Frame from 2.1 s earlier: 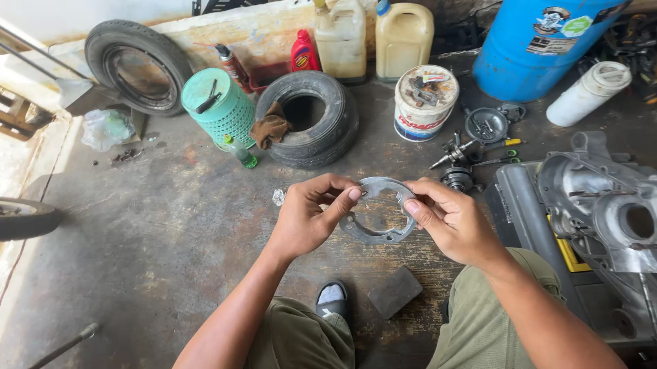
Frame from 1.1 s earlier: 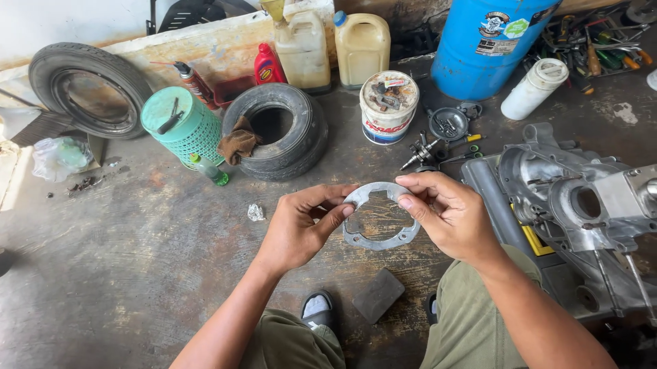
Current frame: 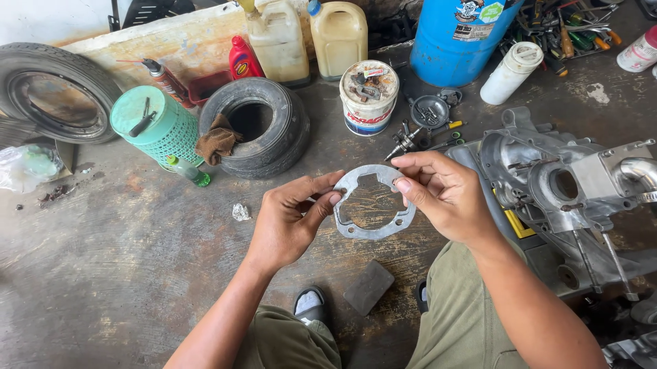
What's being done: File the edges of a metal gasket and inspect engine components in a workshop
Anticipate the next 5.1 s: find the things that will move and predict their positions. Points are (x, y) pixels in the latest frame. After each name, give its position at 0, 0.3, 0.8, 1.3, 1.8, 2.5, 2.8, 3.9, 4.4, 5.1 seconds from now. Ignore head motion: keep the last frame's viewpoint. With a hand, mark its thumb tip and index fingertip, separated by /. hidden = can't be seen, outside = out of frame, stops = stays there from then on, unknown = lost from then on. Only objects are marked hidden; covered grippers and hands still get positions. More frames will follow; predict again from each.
thick metal ring gasket: (375, 202) (374, 200) (373, 200) (373, 202) (377, 197) (372, 195) (368, 191) (370, 191) (363, 182) (395, 227)
thin metal ring gasket: hidden hidden hidden hidden hidden hidden hidden hidden (348, 230) (358, 198)
left hand: (337, 196)/(341, 174) (338, 197)/(341, 174) (336, 197)/(339, 174) (338, 197)/(342, 174) (342, 213)/(347, 202) (335, 211)/(339, 203) (331, 209)/(335, 203) (358, 206)/(363, 192) (352, 206)/(353, 201) (354, 213)/(362, 214)
right hand: (402, 184)/(397, 162) (405, 181)/(398, 162) (403, 185)/(400, 166) (406, 181)/(400, 166) (411, 175)/(406, 162) (422, 173)/(408, 164) (413, 191)/(405, 172) (387, 197)/(391, 186) (369, 205)/(365, 201) (377, 218)/(377, 206)

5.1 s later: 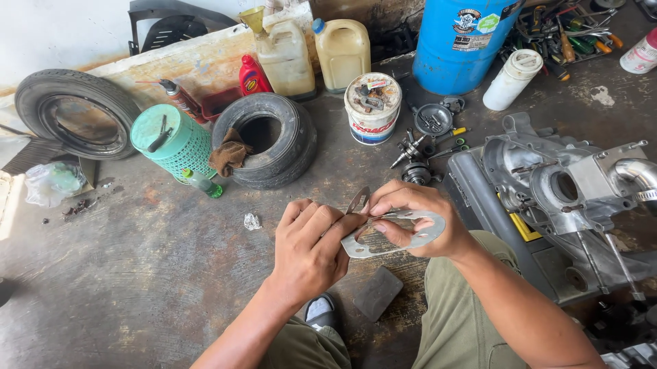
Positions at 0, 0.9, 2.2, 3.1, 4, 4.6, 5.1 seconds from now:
thick metal ring gasket: (393, 233) (394, 249) (393, 169) (410, 143) (447, 143) (425, 138) (455, 136)
thin metal ring gasket: (357, 206) (362, 202) (360, 193) (376, 201) (367, 183) (338, 242) (329, 262)
left hand: (354, 220)/(361, 221) (362, 221)/(369, 216) (351, 199)/(347, 203) (346, 206)/(344, 202) (343, 203)/(348, 205) (342, 193)/(347, 192) (321, 249)/(323, 248)
right hand: (376, 225)/(376, 214) (382, 218)/(381, 212) (376, 198)/(375, 193) (388, 179)/(386, 177) (410, 175)/(412, 168) (403, 175)/(402, 170) (446, 176)/(441, 177)

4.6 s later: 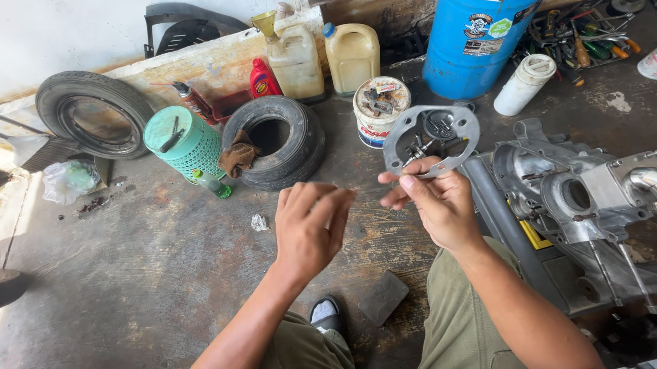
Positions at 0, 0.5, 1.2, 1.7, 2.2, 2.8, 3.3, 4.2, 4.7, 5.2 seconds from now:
thick metal ring gasket: (431, 141) (462, 140) (401, 159) (404, 159) (396, 163) (397, 166) (355, 143) (427, 127) outside hidden
thin metal ring gasket: (344, 243) (334, 263) (349, 248) stops
left hand: (347, 196)/(352, 194) (327, 251)/(328, 250) (385, 218)/(388, 198) (398, 201)/(396, 204) (392, 203)/(392, 202) (390, 200)/(392, 209) (353, 182)/(360, 174) (417, 151)/(420, 158) outside unknown
right hand: (409, 178)/(408, 173) (452, 180)/(447, 181) (413, 198)/(407, 193) (410, 201)/(406, 199) (407, 205)/(406, 199) (413, 198)/(407, 194) (400, 275)/(394, 242) (468, 165)/(464, 155) outside unknown

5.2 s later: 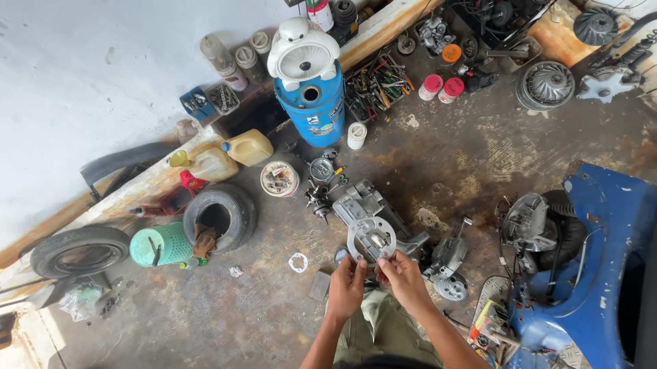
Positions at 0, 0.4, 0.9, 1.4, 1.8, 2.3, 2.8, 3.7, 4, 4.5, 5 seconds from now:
thick metal ring gasket: (372, 240) (342, 216) (323, 202) (346, 137) (373, 90) (372, 59) (374, 66) (346, 101) (321, 126) (312, 156) (324, 168)
metal file with black and yellow handle: hidden hidden hidden hidden hidden (388, 43) (385, 37) (404, 33) (413, 90) (396, 98) (382, 173)
left hand: (364, 264)/(363, 268) (332, 238)/(334, 239) (313, 223)/(318, 230) (337, 152)/(341, 162) (368, 98)/(371, 108) (371, 67)/(372, 75) (373, 72)/(375, 78) (345, 111)/(344, 118) (317, 139)/(321, 146) (306, 168)/(310, 174) (320, 176)/(321, 188)
right hand: (382, 262)/(377, 263) (349, 238)/(346, 238) (330, 223)/(331, 224) (365, 150)/(364, 154) (397, 81)/(397, 80) (391, 46)/(393, 39) (386, 42)/(389, 30) (404, 43)/(416, 38) (418, 96)/(434, 92) (404, 107)/(422, 93) (387, 167)/(389, 170)

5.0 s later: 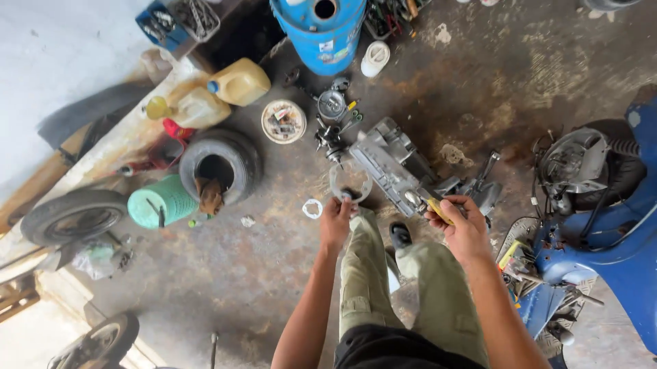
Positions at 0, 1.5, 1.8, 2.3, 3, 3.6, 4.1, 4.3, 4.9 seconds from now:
thick metal ring gasket: (350, 182) (302, 211) (308, 225) (305, 229) stops
metal file with black and yellow handle: (435, 208) (338, 209) (336, 218) (330, 234) (330, 235) (327, 231) (334, 233) (330, 230) (335, 235)
left hand: (347, 197)/(350, 208) (311, 224)/(304, 210) (310, 237)/(311, 220) (312, 243)/(307, 225) (310, 244)/(304, 226) (309, 246)/(300, 228) (310, 245)/(303, 226) (313, 245)/(307, 226) (311, 246)/(302, 228)
right hand: (443, 201)/(444, 200) (349, 229)/(343, 211) (350, 239)/(345, 224) (348, 247)/(337, 240) (350, 247)/(336, 242) (347, 245)/(333, 239) (351, 248)/(340, 241) (350, 245)/(336, 238) (352, 249)/(340, 242)

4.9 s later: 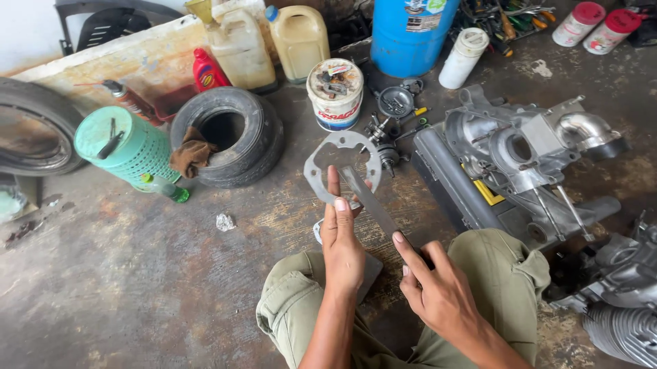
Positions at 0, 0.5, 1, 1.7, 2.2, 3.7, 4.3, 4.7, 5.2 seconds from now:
thick metal ring gasket: (343, 170) (358, 172) (362, 171) (367, 175) (374, 175) (356, 174) (354, 174) (344, 171) (351, 201)
metal file with black and yellow handle: (386, 221) (381, 213) (389, 205) (388, 212) (385, 198) (389, 224) (385, 217) (381, 208) (408, 197)
left hand: (343, 201)/(333, 169) (355, 204)/(350, 176) (357, 205)/(352, 174) (359, 204)/(349, 172) (360, 202)/(355, 171) (349, 204)/(343, 172) (350, 207)/(342, 173) (347, 207)/(337, 173) (348, 225)/(358, 207)
right hand: (409, 274)/(397, 235) (405, 263)/(392, 225) (413, 257)/(401, 219) (413, 267)/(400, 228) (408, 244)/(395, 208) (413, 274)/(403, 236) (409, 265)/(399, 231) (405, 263)/(393, 221) (417, 256)/(422, 214)

